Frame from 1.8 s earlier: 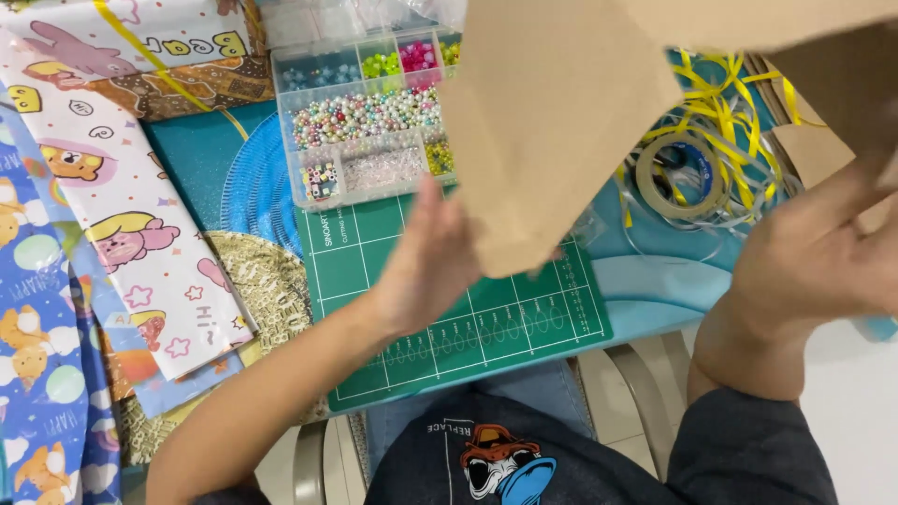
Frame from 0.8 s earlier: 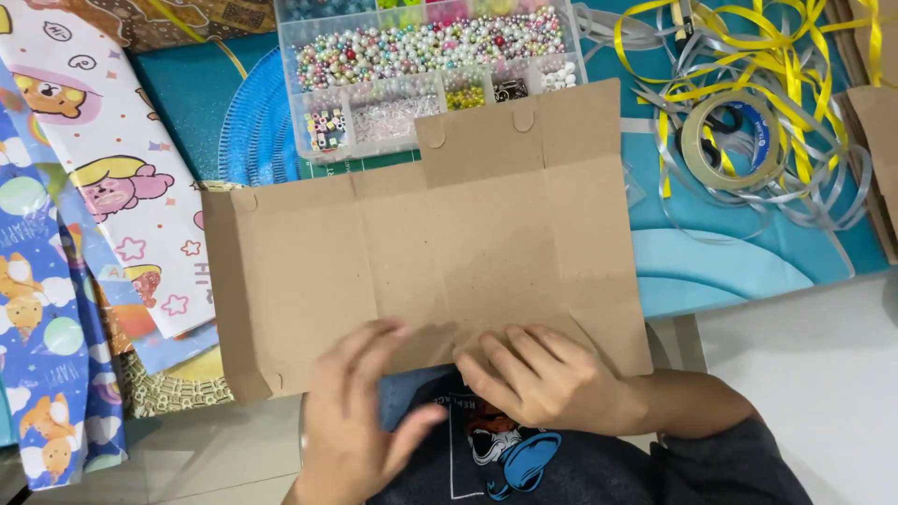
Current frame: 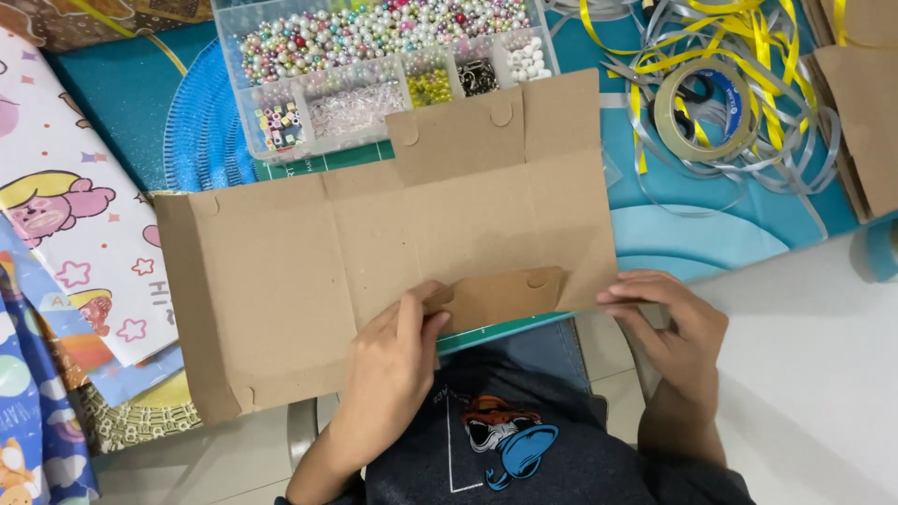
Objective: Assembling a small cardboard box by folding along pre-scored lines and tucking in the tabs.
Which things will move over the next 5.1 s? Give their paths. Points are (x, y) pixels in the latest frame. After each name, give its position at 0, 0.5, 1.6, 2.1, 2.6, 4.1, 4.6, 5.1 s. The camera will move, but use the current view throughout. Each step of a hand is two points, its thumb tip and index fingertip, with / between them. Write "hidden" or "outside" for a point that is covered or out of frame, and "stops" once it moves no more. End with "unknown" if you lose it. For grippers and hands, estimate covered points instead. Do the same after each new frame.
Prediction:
brown cardboard box blank: (390, 252) (388, 256) (392, 259) (393, 259) (396, 262) (403, 246) (427, 241) (428, 243)
left hand: (437, 314)/(437, 298) (428, 321)/(460, 265) (514, 329)/(523, 283) (528, 312)/(567, 283) (564, 344)/(559, 290) (432, 326)/(431, 327) (437, 327)/(452, 310) (481, 349)/(460, 304)
right hand: (611, 301)/(615, 285) (593, 245)/(600, 231) (552, 358)/(567, 331) (599, 334)/(619, 317) (537, 379)/(554, 269) (498, 333)/(481, 279) (517, 305)/(482, 283) (506, 317)/(473, 281)

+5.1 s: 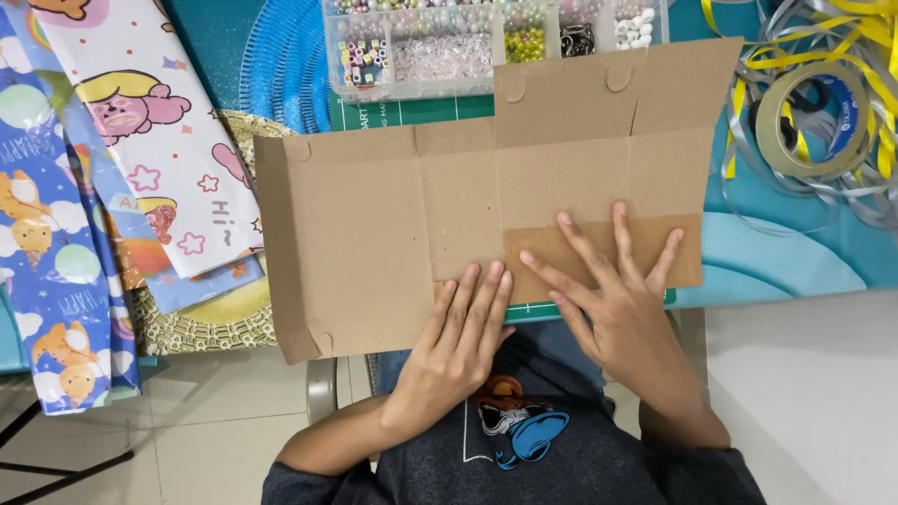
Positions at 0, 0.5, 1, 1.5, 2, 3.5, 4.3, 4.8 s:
brown cardboard box blank: (484, 208) (481, 210) (475, 207) (478, 203) (470, 205) (492, 200) (500, 201) (501, 201)
left hand: (517, 325)/(508, 276) (434, 321)/(465, 287) (402, 322)/(426, 289) (420, 322)/(423, 292) (345, 319)/(337, 318) (286, 279)/(313, 241) (251, 214)/(303, 123) (332, 241)/(327, 175)
right hand: (550, 298)/(523, 254) (557, 306)/(510, 281) (513, 346)/(481, 299) (491, 361)/(459, 291) (477, 357)/(456, 291) (471, 343)/(456, 298) stops

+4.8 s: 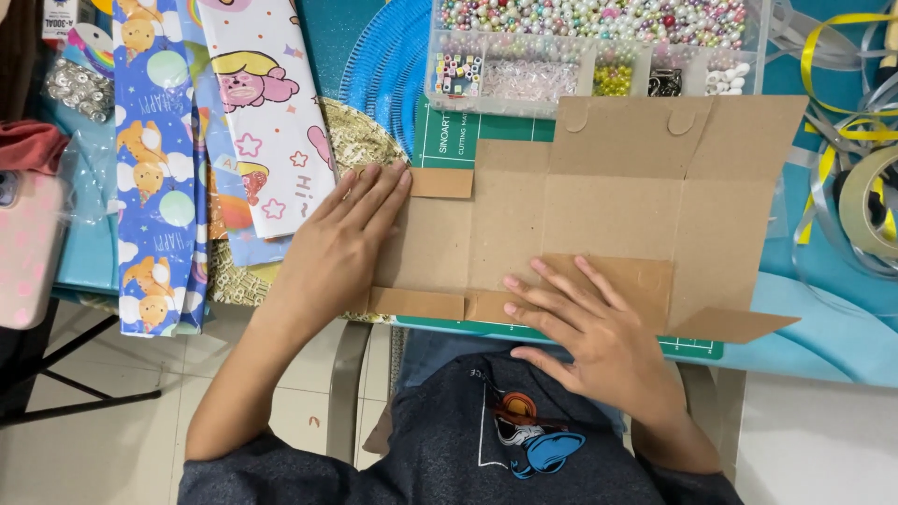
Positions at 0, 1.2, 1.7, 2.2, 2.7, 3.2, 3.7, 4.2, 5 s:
brown cardboard box blank: (564, 227) (564, 227) (562, 242) (559, 241) (553, 243) (541, 242) (544, 243) (536, 256) (535, 248)
left hand: (398, 234)/(408, 175) (472, 301)/(479, 140) (471, 298)/(512, 189) (511, 319)/(514, 196) (521, 301)/(520, 197) (626, 386)/(681, 337) (631, 348)/(687, 335) (626, 353)/(672, 336) (453, 314)/(425, 179)
right hand: (511, 350)/(502, 305) (512, 352)/(504, 305) (513, 349)/(505, 305) (519, 310)/(538, 250) (629, 303)/(651, 248) (658, 290)/(645, 236) (705, 145)/(693, 101) (634, 287)/(631, 221) (600, 302)/(615, 227)

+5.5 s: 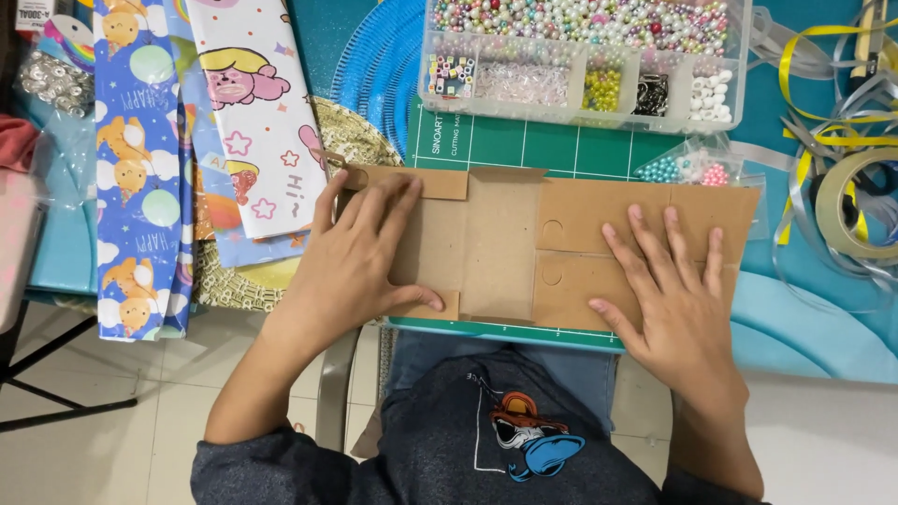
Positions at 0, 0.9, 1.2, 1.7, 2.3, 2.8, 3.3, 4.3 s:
left hand: (448, 309)/(410, 179) (449, 270)/(390, 166) (437, 293)/(413, 174) (471, 299)/(432, 180) (418, 278)/(397, 191) (375, 297)/(311, 245) (441, 315)/(413, 205) (367, 260)/(354, 214)
right hand: (593, 302)/(609, 228) (592, 305)/(609, 230) (590, 304)/(607, 230) (595, 310)/(610, 236) (520, 324)/(517, 322) (503, 348)/(507, 181) (480, 338)/(446, 202) (460, 326)/(440, 208)

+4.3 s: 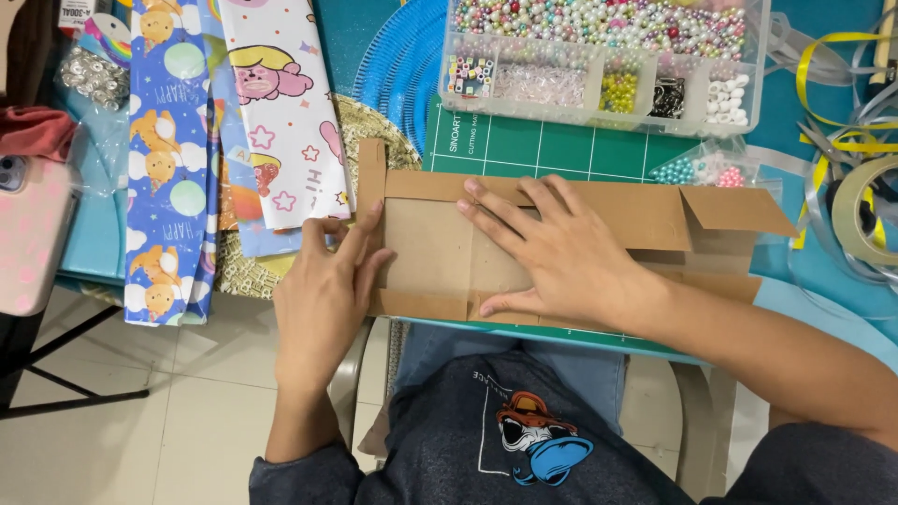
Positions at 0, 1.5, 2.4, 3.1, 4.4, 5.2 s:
brown cardboard box blank: (550, 255) (593, 265) (594, 254) (595, 256) (595, 263) (549, 269)
left hand: (386, 251)/(375, 206) (529, 294)/(567, 246) (529, 288)/(569, 245) (541, 291)/(578, 246) (618, 331)/(600, 221) (539, 303)/(550, 214)
right hand: (476, 319)/(459, 202) (510, 334)/(529, 316) (596, 295)/(595, 297) (565, 304)/(608, 247) (646, 311)/(630, 293) (625, 297)/(644, 236)

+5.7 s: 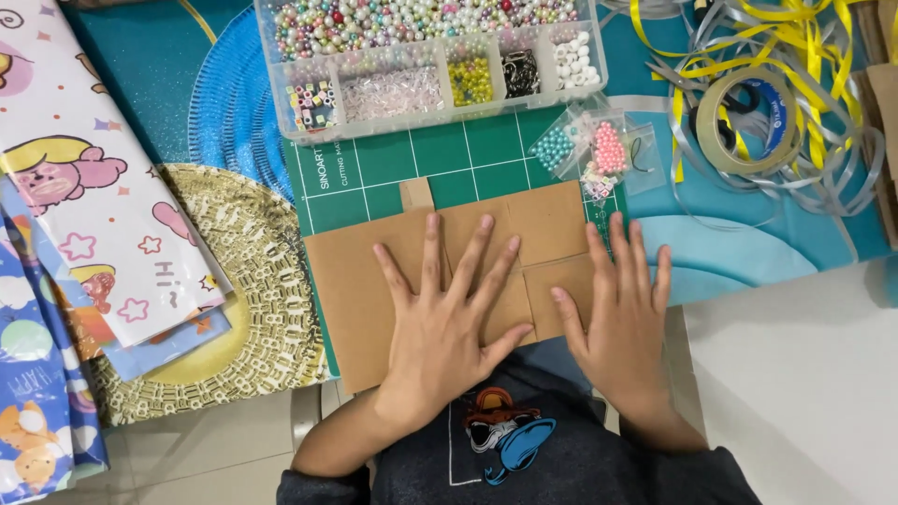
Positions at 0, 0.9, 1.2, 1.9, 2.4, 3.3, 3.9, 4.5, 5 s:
brown cardboard box blank: (452, 283) (460, 266) (438, 268) (439, 269) (439, 266) (441, 242) (440, 236) (430, 242) (403, 240)
left hand: (537, 327)/(520, 237) (518, 349)/(546, 269) (538, 347)/(509, 268) (473, 299)/(440, 224) (476, 302)/(439, 226) (509, 303)/(458, 195) (509, 305)/(441, 195) (478, 337)/(398, 222) (212, 363)/(129, 345)
right hand: (555, 288)/(583, 227) (581, 271)/(603, 207) (526, 341)/(510, 226) (449, 319)/(452, 191) (454, 348)/(434, 220) (453, 163)/(423, 149) (423, 278)/(403, 181) (524, 286)/(526, 220) (612, 245)/(595, 211)

